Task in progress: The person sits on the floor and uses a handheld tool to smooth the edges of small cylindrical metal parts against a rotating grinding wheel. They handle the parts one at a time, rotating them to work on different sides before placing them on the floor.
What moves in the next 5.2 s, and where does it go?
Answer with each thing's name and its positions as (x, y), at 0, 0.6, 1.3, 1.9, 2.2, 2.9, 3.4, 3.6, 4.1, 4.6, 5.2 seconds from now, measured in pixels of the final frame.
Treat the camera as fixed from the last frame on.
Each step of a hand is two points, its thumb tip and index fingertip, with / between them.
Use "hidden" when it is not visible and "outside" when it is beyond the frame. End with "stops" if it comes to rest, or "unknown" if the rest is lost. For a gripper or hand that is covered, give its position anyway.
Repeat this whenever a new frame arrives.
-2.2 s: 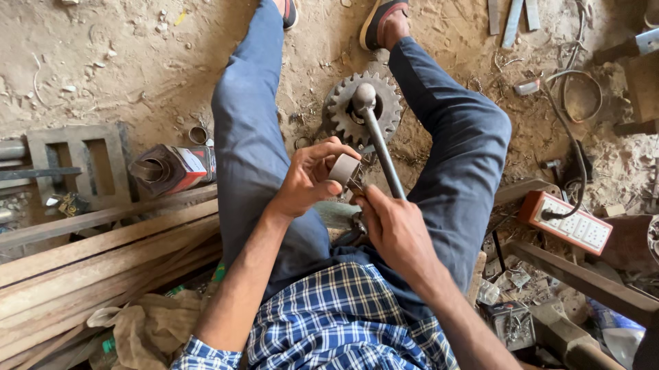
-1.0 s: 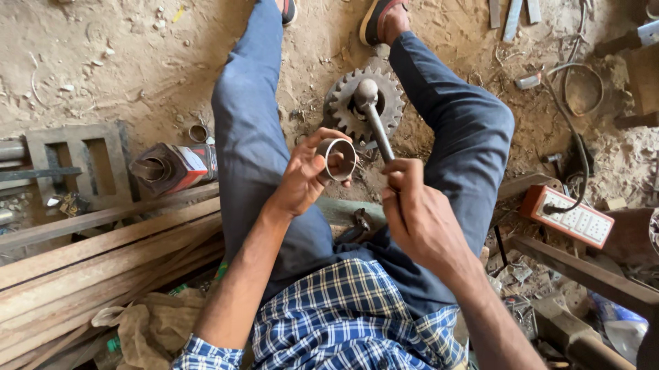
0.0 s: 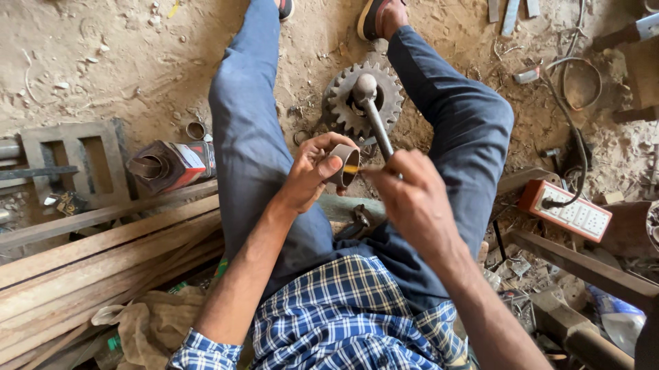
short metal ring: (345, 164) (361, 174) (365, 181) (377, 180) (360, 203) (350, 202) (374, 206) (368, 193) (373, 192) (369, 188) (329, 162)
flat yellow scraper blade: (358, 170) (350, 178) (341, 186) (354, 192) (362, 195) (360, 217) (370, 187) hidden hidden hidden (415, 171)
left hand: (337, 161)/(352, 151) (377, 194)/(368, 143) (371, 205)/(344, 140) (376, 210)/(349, 142) (355, 229)/(330, 166) (345, 218)/(329, 172) (372, 225)/(338, 182) (371, 217)/(335, 176) (369, 213)/(338, 176) (369, 212)/(333, 174) (329, 176)/(306, 137)
right hand: (370, 179)/(366, 172) (388, 182)/(388, 173) (372, 207)/(374, 199) (392, 198)/(391, 195) (394, 213)/(397, 204) (392, 230)/(394, 220) (400, 213)/(400, 205) (390, 218)/(391, 210) (391, 198)/(394, 192) (381, 216)/(382, 207) (417, 179)/(411, 176)

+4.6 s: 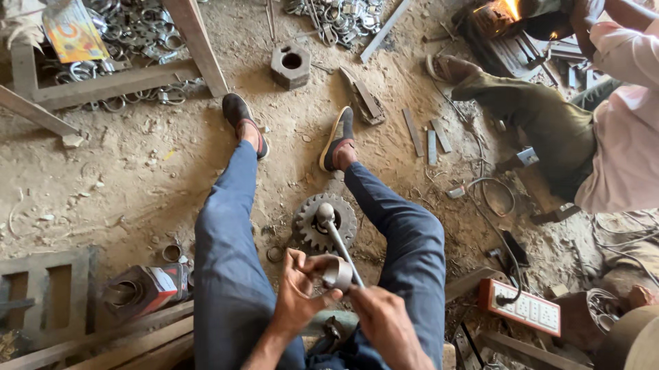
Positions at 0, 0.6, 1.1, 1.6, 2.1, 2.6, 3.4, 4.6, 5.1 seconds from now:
short metal ring: (338, 273) (302, 253) (289, 250) (290, 251) (291, 251) (291, 252) (294, 251) (281, 257) (285, 253)
flat yellow scraper blade: hidden (375, 256) (351, 238) (345, 239) stops
left hand: (340, 294)/(306, 265) (303, 266)/(282, 235) (279, 232)/(288, 251) (283, 233)/(293, 248) (284, 233)/(293, 247) (283, 233)/(294, 247) (284, 232)/(297, 245) (269, 238)/(285, 249) (274, 234)/(288, 254)
right hand: (351, 298)/(350, 289) (377, 263)/(372, 261) (361, 248)/(356, 251) (356, 250)/(352, 253) stops

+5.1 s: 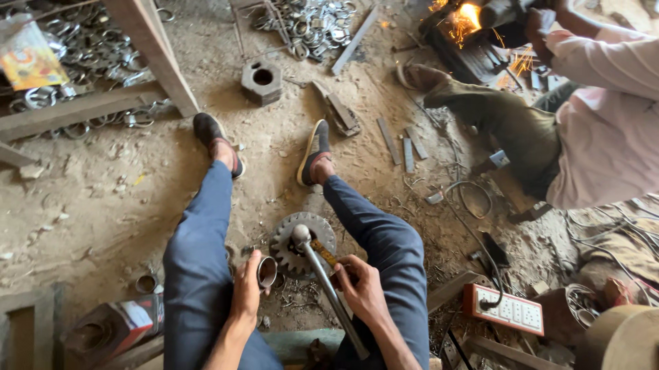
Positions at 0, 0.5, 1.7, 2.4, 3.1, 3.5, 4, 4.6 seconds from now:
short metal ring: (267, 271) (267, 272) (267, 271) (270, 269) (274, 247) (289, 253) (300, 255) (296, 274)
flat yellow scraper blade: (325, 254) (325, 254) (327, 254) (330, 253) (337, 266) (329, 244) (335, 257) hidden
left hand: (254, 253)/(270, 272) (255, 252)/(271, 267) (256, 252)/(271, 269) (257, 252)/(274, 266) (263, 248)/(274, 233) (297, 274)/(291, 237) (310, 275)/(302, 243) (305, 293)/(296, 258)
right hand: (337, 266)/(335, 268) (337, 267)/(335, 269) (337, 266)/(335, 268) (339, 267)/(339, 272) (355, 263)/(357, 263) (324, 251)/(322, 251) (316, 259)/(312, 259) (308, 274)/(310, 278)

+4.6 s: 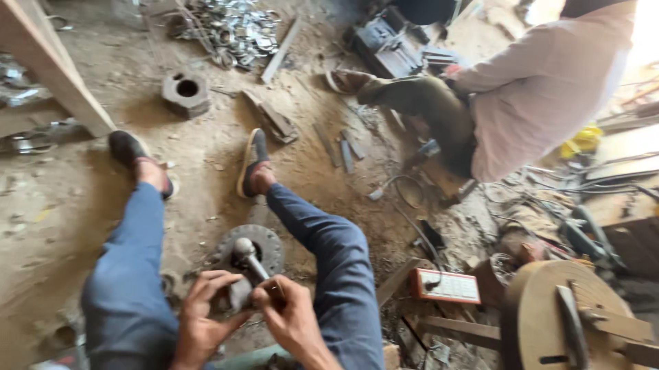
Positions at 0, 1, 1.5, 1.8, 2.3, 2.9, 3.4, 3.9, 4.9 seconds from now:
short metal ring: (240, 295) (220, 287) (230, 285) (241, 286) (243, 287) (247, 290) (249, 291) (248, 291) (247, 286)
flat yellow scraper blade: hidden hidden (312, 272) (284, 298) (287, 299) (289, 293) (289, 296) (289, 297) (286, 292)
left hand: (252, 314)/(239, 278) (232, 296)/(222, 269) (246, 294)/(224, 267) (253, 301)/(240, 272) (254, 302)/(241, 271) (260, 306)/(245, 278) (261, 306)/(247, 278) (262, 307)/(246, 278) (261, 304)/(246, 269)
right hand: (253, 292)/(256, 297) (278, 280)/(279, 281) (288, 269)/(288, 267) (264, 291)/(260, 272) (264, 292)/(260, 278) (269, 287)/(268, 278) (268, 290)/(266, 283) stops

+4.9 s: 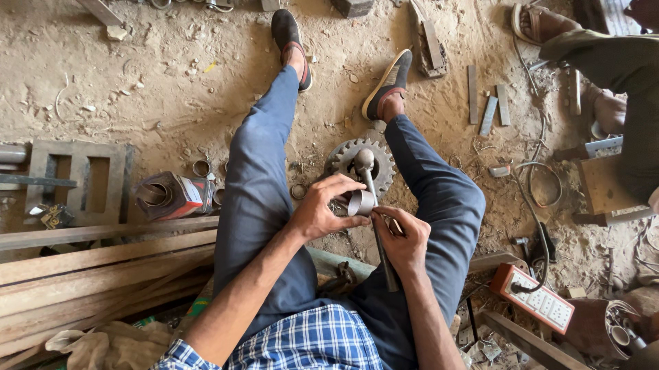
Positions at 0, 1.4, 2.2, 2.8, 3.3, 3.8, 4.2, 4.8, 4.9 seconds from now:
short metal ring: (360, 202) (361, 205) (351, 188) (356, 199) (341, 179) (343, 204) (342, 214) (330, 206) (332, 207)
flat yellow scraper blade: (393, 225) (390, 224) (413, 213) (376, 213) (505, 215) (362, 210) (365, 198) (375, 214) (371, 219)
left hand: (368, 224)/(364, 187) (368, 226)/(366, 189) (356, 206)/(355, 174) (363, 221)/(363, 183) (356, 196)/(343, 159) (325, 182)/(350, 194) (320, 184)/(350, 201) (312, 181)/(342, 196) (314, 183)/(342, 196)
right hand: (375, 214)/(377, 207) (374, 217)/(378, 211) (404, 204)/(404, 195) (375, 215)/(375, 207) (519, 230)/(515, 232) (365, 218)/(372, 201) (379, 207)/(384, 195) (386, 223)/(389, 214) (375, 230)/(381, 218)

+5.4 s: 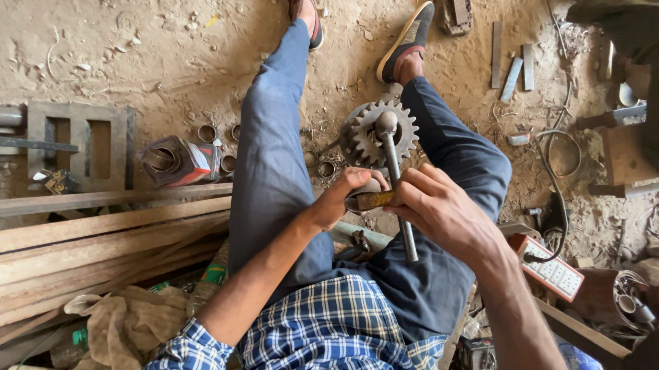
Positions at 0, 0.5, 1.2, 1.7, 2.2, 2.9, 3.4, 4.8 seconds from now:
short metal ring: (364, 192) (325, 165) (376, 172) (380, 179) (385, 176) (405, 184) (396, 187) (396, 199)
flat yellow scraper blade: (375, 199) (388, 225) (406, 187) (413, 158) (439, 169) (448, 185) (452, 204) (445, 202)
left hand: (366, 174)/(382, 195) (308, 137)/(341, 156) (390, 183)/(386, 157) (380, 187)/(390, 165) (392, 193)/(393, 156) (409, 207)/(416, 166) (401, 215)/(408, 173) (401, 223)/(410, 181)
right hand: (392, 215)/(400, 204) (401, 228)/(405, 227) (409, 190)/(407, 183) (410, 165)/(412, 162) (437, 175)/(433, 170) (427, 182)/(425, 191) (421, 192)/(422, 192) (425, 200)/(412, 204)

